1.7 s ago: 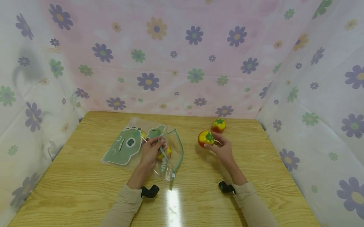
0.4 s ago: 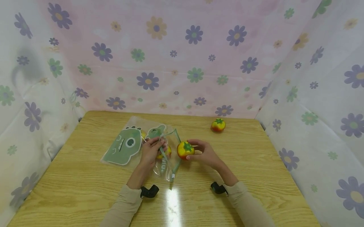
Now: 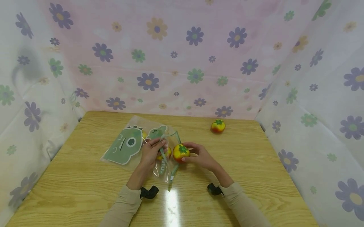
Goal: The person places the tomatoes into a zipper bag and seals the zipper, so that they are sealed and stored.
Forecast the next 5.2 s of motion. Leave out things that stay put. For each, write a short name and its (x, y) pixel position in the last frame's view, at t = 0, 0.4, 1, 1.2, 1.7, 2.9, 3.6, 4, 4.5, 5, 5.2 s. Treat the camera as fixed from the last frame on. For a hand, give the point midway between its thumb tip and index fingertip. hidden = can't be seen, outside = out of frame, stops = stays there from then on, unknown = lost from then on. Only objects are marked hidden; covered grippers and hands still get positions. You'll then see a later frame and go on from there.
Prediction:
red and yellow tomato: (181, 153) (180, 151) (179, 152) (178, 152) (175, 153) (173, 151) (172, 152) (171, 152) (166, 154) stops
right hand: (185, 152) (184, 150) (184, 151) (182, 152) (179, 153) (176, 151) (175, 152) (173, 152) (171, 152) (192, 141) (201, 139)

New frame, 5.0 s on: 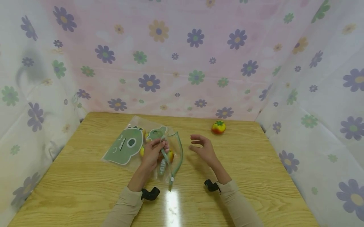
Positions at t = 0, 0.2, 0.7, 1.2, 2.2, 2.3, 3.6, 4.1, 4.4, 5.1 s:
red and yellow tomato: (218, 128) (218, 128) (218, 128) (219, 128) (218, 128) (217, 128) (214, 124) (212, 126) (209, 130) (197, 142)
right hand: (193, 142) (201, 140) (222, 133) (227, 129) (224, 124) (223, 124) (219, 122) (216, 124) (214, 128) (202, 142)

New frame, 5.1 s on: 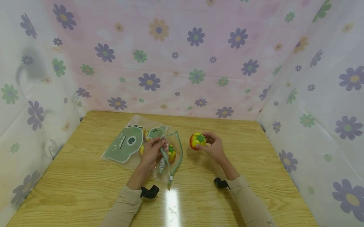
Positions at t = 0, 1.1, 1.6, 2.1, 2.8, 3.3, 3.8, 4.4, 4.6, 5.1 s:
red and yellow tomato: (197, 141) (184, 155) (181, 155) (176, 153) (173, 152) (172, 151) (171, 151) (170, 152) stops
right hand: (202, 141) (187, 154) (185, 154) (180, 153) (176, 152) (174, 151) (174, 151) (174, 151) stops

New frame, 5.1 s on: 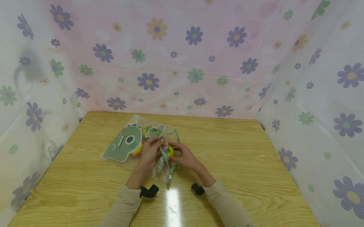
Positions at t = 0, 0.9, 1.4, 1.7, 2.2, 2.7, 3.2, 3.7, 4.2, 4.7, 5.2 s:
clear zipper bag with green dinosaur print: (143, 146) (143, 146) (143, 146) (144, 146) (144, 146) (144, 146) (144, 147) (145, 148) (150, 149) (158, 151) (162, 149)
red and yellow tomato: (167, 151) (165, 152) (166, 154) (166, 154) (166, 154) (166, 154) (166, 154) (163, 159) (161, 161) (162, 161) (162, 158)
left hand: (166, 139) (166, 139) (167, 140) (169, 142) (170, 143) (170, 143) (170, 144) (168, 150) (152, 153) (152, 166) (153, 173)
right hand: (170, 150) (170, 150) (181, 146) (189, 141) (187, 137) (183, 136) (182, 138) (183, 142) (185, 140) (190, 134) (193, 128)

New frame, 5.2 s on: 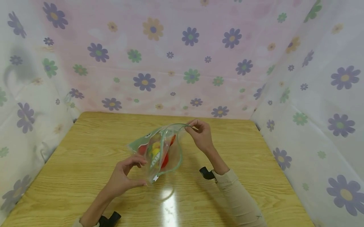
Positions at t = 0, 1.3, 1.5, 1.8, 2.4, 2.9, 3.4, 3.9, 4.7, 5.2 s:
clear zipper bag with green dinosaur print: (158, 150) (167, 136) (166, 135) (168, 135) (166, 137) (167, 139) stops
red and yellow tomato: (159, 159) (155, 145) (152, 144) (151, 144) (147, 145) stops
left hand: (150, 174) (138, 143) (134, 138) (132, 131) (128, 118) (128, 113) (130, 112) stops
right hand: (190, 129) (204, 118) (208, 116) (211, 114) (210, 110) (212, 108) (210, 110) (209, 110) (210, 101) (189, 102)

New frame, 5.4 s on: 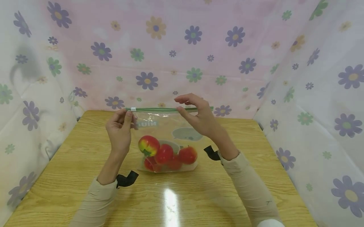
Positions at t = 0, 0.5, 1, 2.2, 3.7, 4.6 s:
right hand: (179, 105) (159, 109) (149, 111) (142, 113) (158, 113) (168, 114)

